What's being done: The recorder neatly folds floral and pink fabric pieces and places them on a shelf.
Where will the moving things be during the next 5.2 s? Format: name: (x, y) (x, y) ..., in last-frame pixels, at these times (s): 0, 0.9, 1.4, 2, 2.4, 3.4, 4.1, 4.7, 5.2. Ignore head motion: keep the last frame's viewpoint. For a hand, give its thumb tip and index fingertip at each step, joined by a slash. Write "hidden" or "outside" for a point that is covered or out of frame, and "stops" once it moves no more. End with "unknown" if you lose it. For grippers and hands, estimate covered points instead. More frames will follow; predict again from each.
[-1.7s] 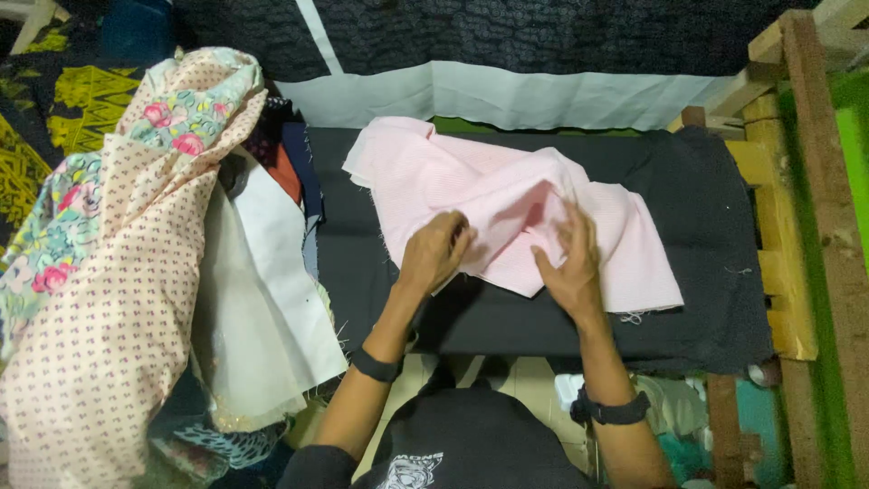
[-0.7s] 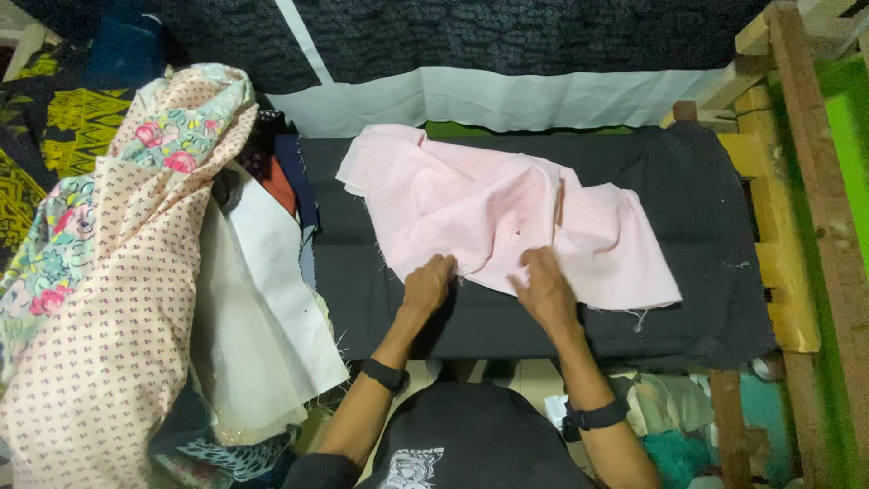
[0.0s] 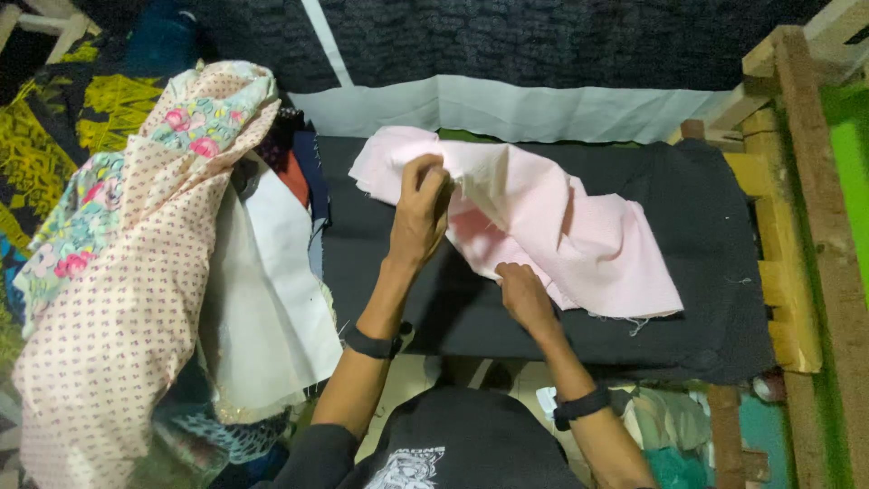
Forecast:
pink striped fabric: (521, 223) (516, 261) (512, 238) (508, 231) (510, 231) (513, 227) (516, 231) (515, 229) (508, 237)
left hand: (452, 186)/(448, 173) (455, 262)/(445, 248) (476, 180)/(485, 158) (410, 244)/(403, 232) (396, 238)/(368, 214) (426, 255)/(407, 225) (448, 247)/(445, 230) (436, 230)/(438, 220) (338, 196)/(323, 186)
right hand: (501, 277)/(501, 273) (471, 260)/(462, 237) (546, 209)/(548, 199) (496, 209)/(497, 204) (477, 213)/(481, 211) (468, 219)/(475, 207) (458, 242)/(458, 232) (472, 254)/(480, 232) (558, 271)/(567, 238)

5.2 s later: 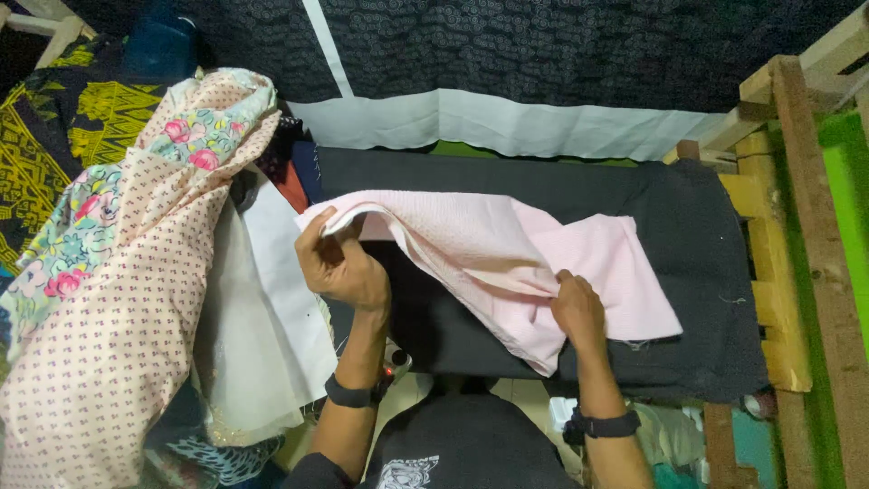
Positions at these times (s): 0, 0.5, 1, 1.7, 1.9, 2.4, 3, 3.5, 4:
pink striped fabric: (509, 265) (509, 279) (513, 272) (514, 313) (525, 345) outside outside outside outside
left hand: (344, 222)/(330, 213) (487, 278)/(487, 264) (415, 272)/(419, 254) (400, 317)/(414, 297) (425, 379)/(449, 359) outside outside outside outside
right hand: (554, 297)/(564, 264) (478, 304)/(502, 237) (589, 267)/(587, 245) (554, 359)/(561, 339) (550, 410)/(563, 393) outside outside outside outside

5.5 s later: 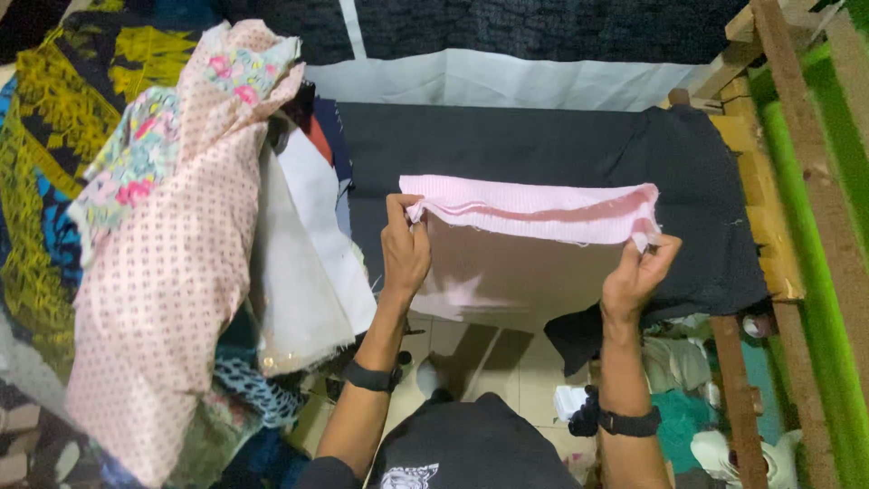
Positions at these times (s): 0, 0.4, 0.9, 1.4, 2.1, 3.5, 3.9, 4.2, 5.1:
pink striped fabric: (523, 242) (514, 207) (513, 190) (511, 184) (507, 193) (508, 213) (511, 213) (510, 213) (517, 207)
left hand: (415, 215)/(416, 200) (425, 163)/(427, 148) (442, 102)/(438, 100) (464, 128)/(438, 103) (478, 210)/(462, 195) (425, 228)/(419, 234) (425, 168)/(421, 173) (429, 171)/(429, 170) (461, 300)/(478, 285)
right hand: (636, 240)/(644, 236) (607, 169)/(610, 169) (578, 111)/(583, 113) (557, 130)/(580, 99) (540, 210)/(543, 185) (591, 239)/(599, 237) (601, 183)/(604, 185) (585, 195)/(600, 181) (513, 335)/(512, 275)

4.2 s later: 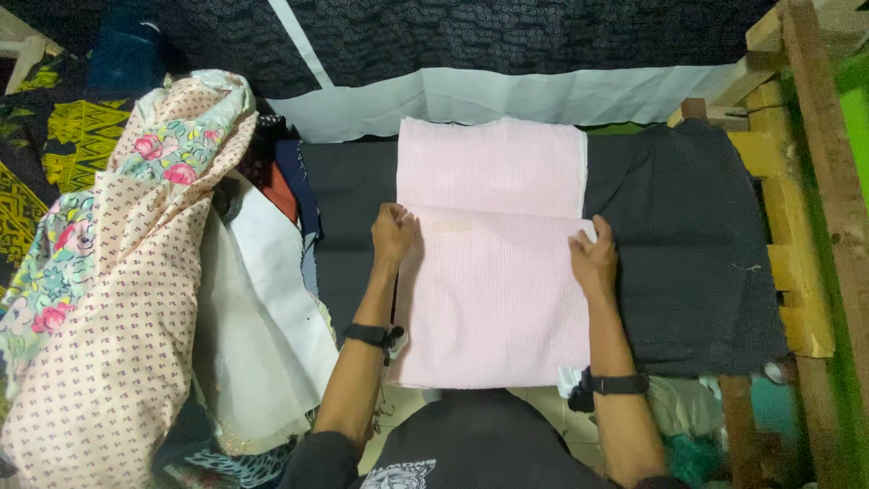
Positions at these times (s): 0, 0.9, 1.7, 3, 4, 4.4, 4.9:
pink striped fabric: (494, 255) (496, 260) (493, 266) (482, 265) (494, 226) (494, 219) (494, 218)
left hand: (402, 215)/(402, 213) (437, 368)/(454, 353) (447, 345)/(449, 332) (374, 382)/(383, 366) (391, 260)/(384, 265) (401, 234)/(392, 242) (408, 257)/(390, 238)
right hand: (576, 238)/(594, 220) (493, 405)/(492, 338) (487, 379)/(525, 331) (579, 384)/(572, 367) (591, 274)/(600, 270) (584, 250)/(594, 249) (574, 256)/(594, 243)

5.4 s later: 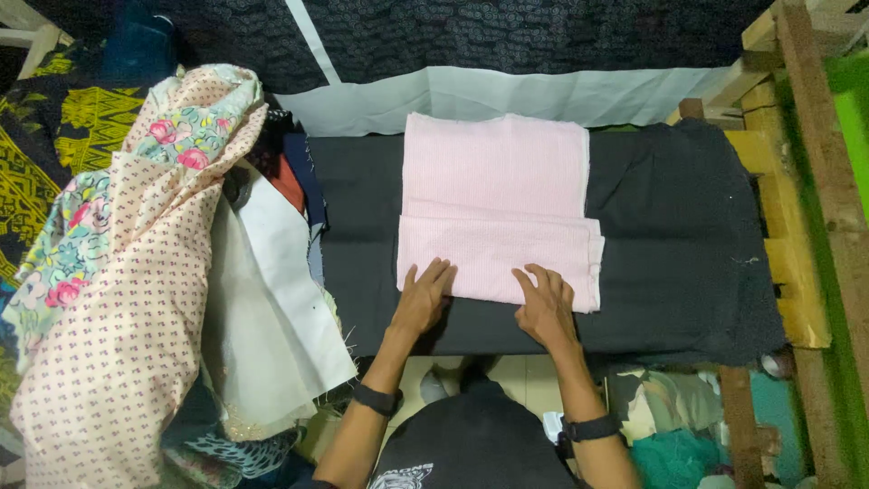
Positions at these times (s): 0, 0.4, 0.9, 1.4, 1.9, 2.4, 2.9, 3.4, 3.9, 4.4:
pink striped fabric: (497, 212) (500, 215) (494, 245) (490, 277) (486, 256) (488, 241) stops
left hand: (445, 305)/(453, 268) (438, 286)/(449, 268) (419, 345)/(433, 335) (414, 398)/(422, 379) (413, 299)/(407, 286) (415, 261)/(408, 254) (421, 269)/(415, 243) (466, 318)/(456, 280) (464, 310)/(427, 268) (425, 324)/(432, 290)
right hand: (525, 309)/(517, 271) (530, 298)/(523, 284) (532, 358)/(524, 348) (535, 394)/(530, 388) (539, 306)/(541, 294) (529, 261)/(532, 257) (523, 266)/(528, 244) (480, 313)/(485, 279) (515, 306)/(535, 272) (524, 342)/(517, 298)

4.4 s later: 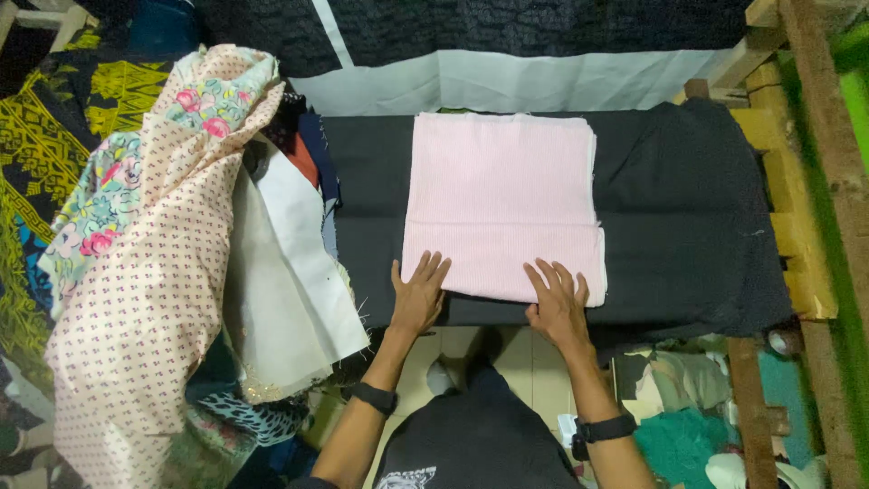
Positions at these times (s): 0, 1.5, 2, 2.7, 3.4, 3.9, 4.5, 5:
pink striped fabric: (504, 209) (495, 258) (498, 253) (495, 251) (492, 292) (492, 284) (495, 276) (495, 276)
left hand: (439, 292)/(446, 258) (427, 259)/(410, 247) (423, 238)/(407, 221) (433, 302)/(456, 268) (434, 341)/(439, 330) (436, 270)/(420, 264) (467, 285)/(451, 247) (470, 293)/(458, 259)
right hand: (535, 309)/(529, 266) (558, 263)/(564, 253) (545, 248)/(552, 226) (540, 310)/(514, 261) (554, 340)/(536, 325) (545, 271)/(551, 260) (505, 284)/(501, 257) (489, 286)/(497, 255)

